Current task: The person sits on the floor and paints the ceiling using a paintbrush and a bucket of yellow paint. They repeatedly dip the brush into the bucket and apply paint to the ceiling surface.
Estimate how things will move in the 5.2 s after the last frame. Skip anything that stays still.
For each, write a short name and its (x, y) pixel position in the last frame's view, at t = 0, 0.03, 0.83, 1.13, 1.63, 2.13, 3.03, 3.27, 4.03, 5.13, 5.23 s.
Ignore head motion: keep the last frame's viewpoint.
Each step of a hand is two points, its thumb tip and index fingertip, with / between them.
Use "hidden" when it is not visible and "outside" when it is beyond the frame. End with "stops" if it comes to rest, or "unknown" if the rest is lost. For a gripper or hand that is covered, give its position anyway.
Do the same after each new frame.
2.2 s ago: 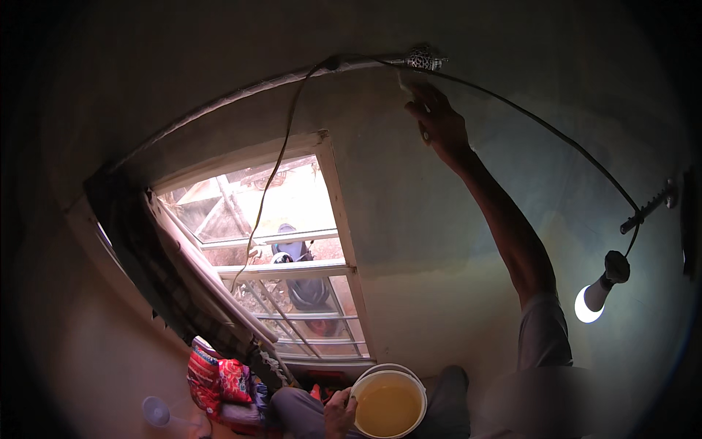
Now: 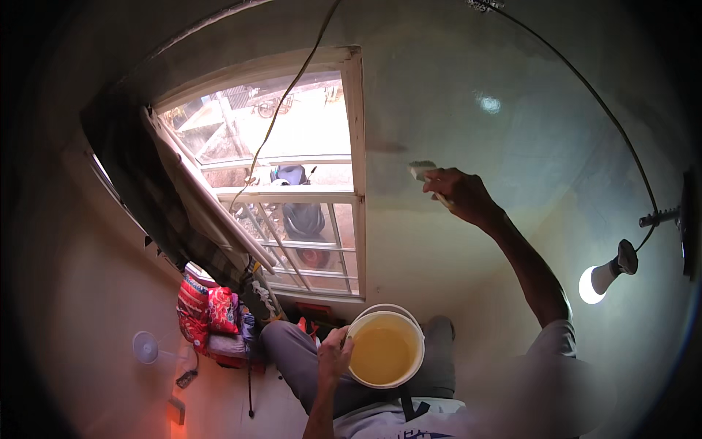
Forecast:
paintbrush with green bristles: (429, 179) (429, 192) (374, 339) (381, 352) (385, 353) (435, 322) (534, 132) (524, 166) (550, 125) (544, 111) (530, 130)
white bucket of yellow paint: (384, 349) (384, 349) (384, 351) (386, 351) (384, 351) (380, 353) (365, 349) stops
left hand: (350, 340)/(351, 330) (350, 339)/(351, 329) (353, 338)/(354, 327) (353, 339)/(354, 328) (352, 338)/(353, 330) (346, 340)/(346, 330) (334, 337)/(334, 330) (343, 335)/(342, 326) (338, 338)/(339, 328) stops
right hand: (437, 196)/(430, 190) (437, 204)/(431, 196) (379, 343)/(370, 339) (387, 354)/(377, 352) (392, 354)/(385, 349) (459, 319)/(446, 312) (538, 136)/(537, 130) (537, 169)/(536, 165) (544, 125)/(548, 119) (541, 114)/(543, 108) (530, 133)/(533, 127)

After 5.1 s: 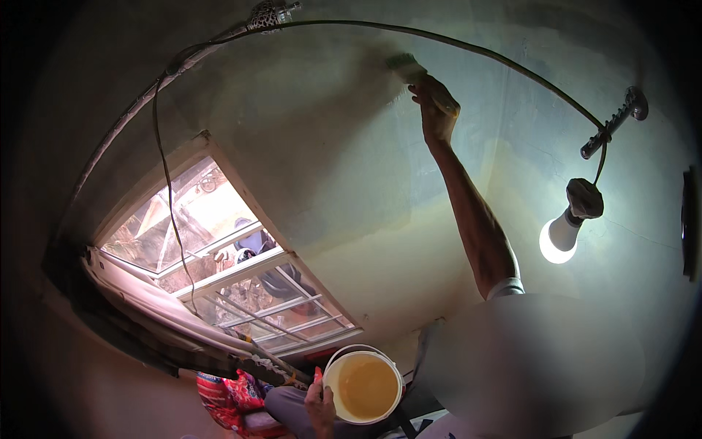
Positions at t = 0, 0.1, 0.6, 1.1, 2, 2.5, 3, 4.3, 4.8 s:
paintbrush with green bristles: (421, 80) (416, 108) (403, 60) (406, 59) (420, 162) (415, 101) (421, 181) (423, 207) (426, 197)
right hand: (418, 85)/(420, 77) (418, 111)/(419, 103) (398, 55)/(402, 56) (403, 61)/(405, 56) (409, 163)/(411, 158) (406, 112)/(408, 104) (418, 186)/(421, 175) (425, 211)/(427, 203) (425, 194)/(425, 188)

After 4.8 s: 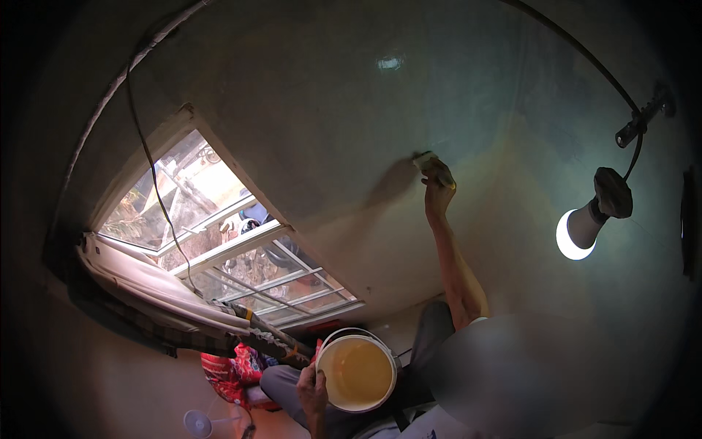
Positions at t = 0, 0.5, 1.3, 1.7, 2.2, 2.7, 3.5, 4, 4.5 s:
paintbrush with green bristles: (433, 170) (432, 198) (436, 175) (431, 218) (432, 183) (434, 194) (432, 195) (432, 96) (432, 8)
right hand: (432, 167)/(433, 160) (434, 204)/(435, 194) (442, 181)/(439, 172) (433, 220)/(434, 213) (435, 187)/(436, 178) (433, 193)/(433, 187) (433, 197)/(434, 189) (430, 91)/(428, 96) (423, 7)/outside

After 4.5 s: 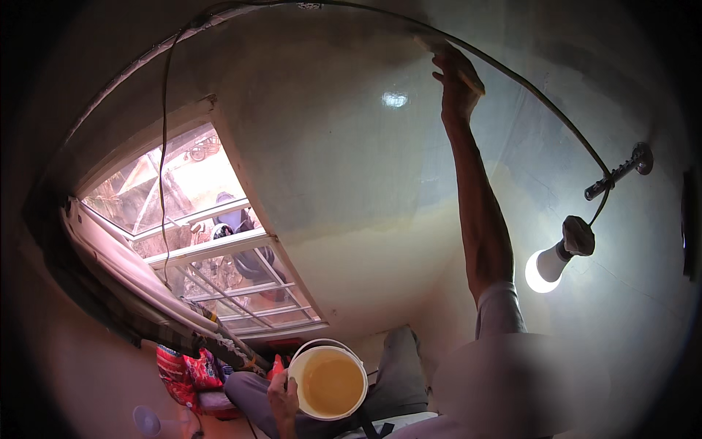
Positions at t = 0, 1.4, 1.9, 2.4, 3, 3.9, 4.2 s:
paintbrush with green bristles: (450, 61) (439, 98) (401, 126) (404, 225) (406, 281) (380, 311) (347, 345)
white bucket of yellow paint: (328, 382) (333, 382) (324, 384) (330, 384) (331, 383) (336, 373) (338, 364)
left hand: (291, 380)/(291, 370) (296, 379)/(296, 371) (296, 380)/(295, 371) (293, 382)/(292, 374) (293, 381)/(292, 371) (296, 373)/(295, 363) (302, 367)/(296, 352)
right hand: (443, 60)/(446, 52) (437, 93)/(436, 95) (419, 131)/(427, 121) (404, 228)/(406, 220) (410, 276)/(408, 277) (393, 306)/(386, 301) (349, 350)/(341, 342)

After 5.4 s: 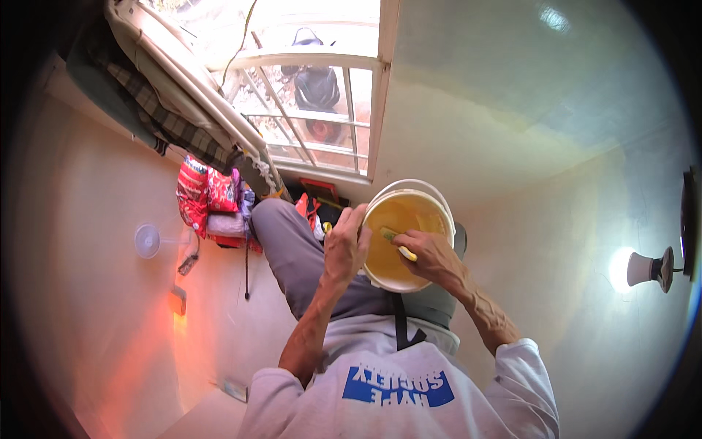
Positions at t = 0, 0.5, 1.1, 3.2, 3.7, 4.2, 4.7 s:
paintbrush with green bristles: (398, 244) (449, 236) (606, 145) (654, 91) hidden hidden hidden
white bucket of yellow paint: (407, 240) (385, 252) (365, 248) (367, 239) (361, 236) (372, 238) (363, 239)
left hand: (365, 230)/(367, 211) (341, 241)/(342, 228) (328, 238)/(331, 225) (329, 230)/(331, 218) (323, 230)/(323, 217) (331, 229)/(334, 218) (323, 231)/(325, 219)
right hand: (402, 253)/(396, 243) (470, 242)/(459, 236) (612, 153)/(608, 145) (655, 92)/(654, 87) unknown

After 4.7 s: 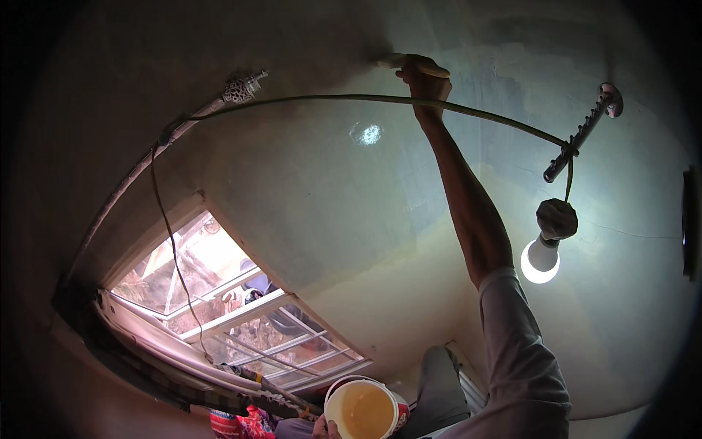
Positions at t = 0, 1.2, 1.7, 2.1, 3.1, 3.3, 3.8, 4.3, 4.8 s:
paintbrush with green bristles: (411, 65) (431, 162) (434, 171) (430, 186) (438, 216) (431, 216) (432, 222) (417, 181) (432, 236)
right hand: (405, 65)/(405, 64) (432, 166)/(431, 161) (433, 170)/(432, 170) (430, 189)/(431, 182) (439, 217)/(441, 210) (427, 221)/(429, 213) (434, 224)/(436, 218) (415, 182)/(417, 174) (433, 237)/(435, 231)

